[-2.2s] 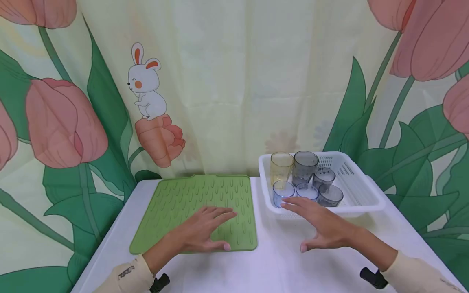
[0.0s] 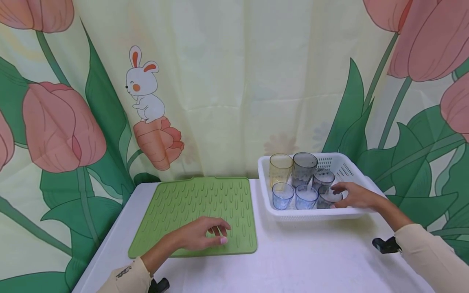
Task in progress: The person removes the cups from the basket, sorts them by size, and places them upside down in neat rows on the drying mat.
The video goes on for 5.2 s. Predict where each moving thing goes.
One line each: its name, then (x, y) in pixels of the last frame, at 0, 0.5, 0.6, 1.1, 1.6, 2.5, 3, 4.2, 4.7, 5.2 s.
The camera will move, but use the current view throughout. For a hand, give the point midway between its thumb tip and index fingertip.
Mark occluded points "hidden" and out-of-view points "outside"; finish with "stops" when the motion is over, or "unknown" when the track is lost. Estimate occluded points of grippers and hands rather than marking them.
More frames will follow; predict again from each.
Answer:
small gray translucent cup: (329, 198) (329, 197) (329, 198) (332, 194) (330, 184) (293, 207) (286, 223) (277, 225) (266, 231) (265, 228)
left hand: (231, 238) (233, 232) (234, 230) (244, 221) (253, 206) (275, 207) (286, 221) (277, 221) (271, 227) (264, 225)
right hand: (335, 198) (334, 197) (334, 196) (337, 190) (335, 182) (297, 206) (291, 221) (272, 236) (268, 243) (272, 236)

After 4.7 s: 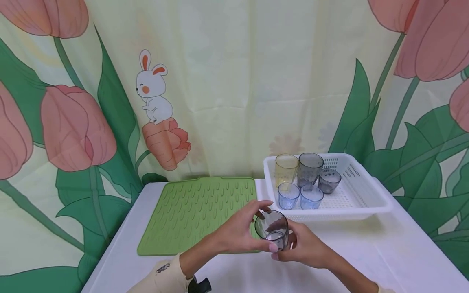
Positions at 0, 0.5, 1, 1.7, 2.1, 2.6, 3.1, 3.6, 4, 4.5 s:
small gray translucent cup: (273, 230) (271, 227) (265, 225) (261, 226) (258, 225) (255, 227) (253, 218) (243, 210) (228, 205) (211, 192)
left hand: (277, 225) (270, 223) (262, 228) (261, 233) (259, 232) (249, 232) (216, 233) (177, 233) (162, 240) (158, 242)
right hand: (274, 242) (278, 235) (279, 227) (272, 223) (268, 222) (262, 222) (259, 214) (247, 207) (231, 201) (211, 187)

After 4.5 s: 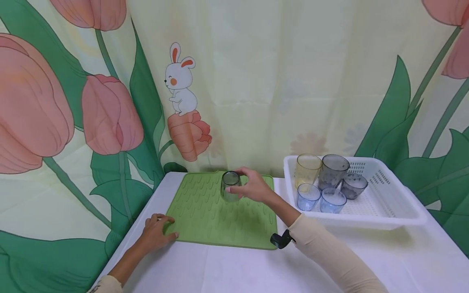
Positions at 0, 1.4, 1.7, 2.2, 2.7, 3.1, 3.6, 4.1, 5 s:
small gray translucent cup: (231, 186) (203, 174) (200, 174) (196, 173) stops
right hand: (231, 182) (203, 172) (201, 172) (197, 170) (196, 169) (195, 170) (199, 169) (202, 167) (224, 174)

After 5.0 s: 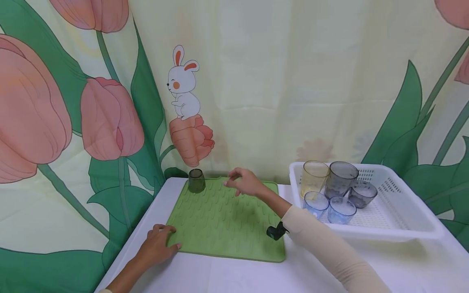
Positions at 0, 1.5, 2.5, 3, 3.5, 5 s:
small blue translucent cup: (341, 211) (341, 211) (341, 211) (341, 210) (341, 211) (310, 217)
left hand: (179, 240) (210, 230) (248, 219) (260, 212) (276, 212) (302, 212)
right hand: (228, 181) (317, 214) (348, 205) (349, 211) (346, 212) (314, 219)

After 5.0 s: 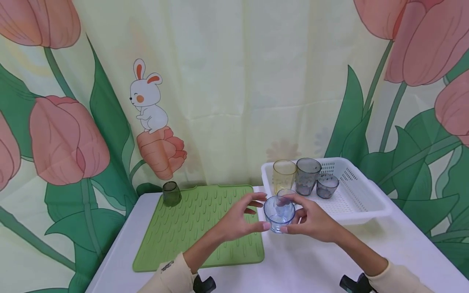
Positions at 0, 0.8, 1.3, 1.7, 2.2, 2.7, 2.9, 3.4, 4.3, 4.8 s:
small blue translucent cup: (279, 214) (269, 221) (270, 220) (265, 219) (266, 216) (258, 215) (253, 215) (243, 220) (220, 205) (213, 197)
left hand: (272, 210) (272, 218) (271, 215) (264, 215) (259, 214) (253, 217) (250, 219) (243, 227) (191, 248) (168, 250)
right hand: (284, 215) (274, 223) (267, 232) (271, 231) (277, 223) (271, 216) (265, 214) (250, 214) (223, 198) (213, 192)

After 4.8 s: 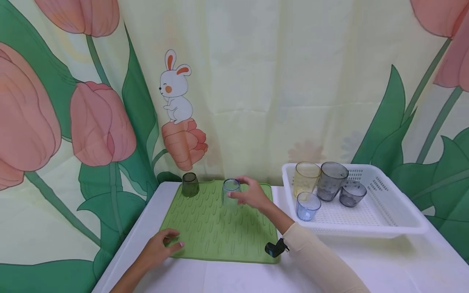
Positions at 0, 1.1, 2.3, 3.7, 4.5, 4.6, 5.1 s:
small blue translucent cup: (232, 193) (216, 185) stops
left hand: (184, 240) (171, 246) (170, 246) (175, 242) (212, 225) (216, 224) (237, 219)
right hand: (232, 188) (217, 182) (213, 180) (234, 192) (271, 214) (279, 213) (312, 197)

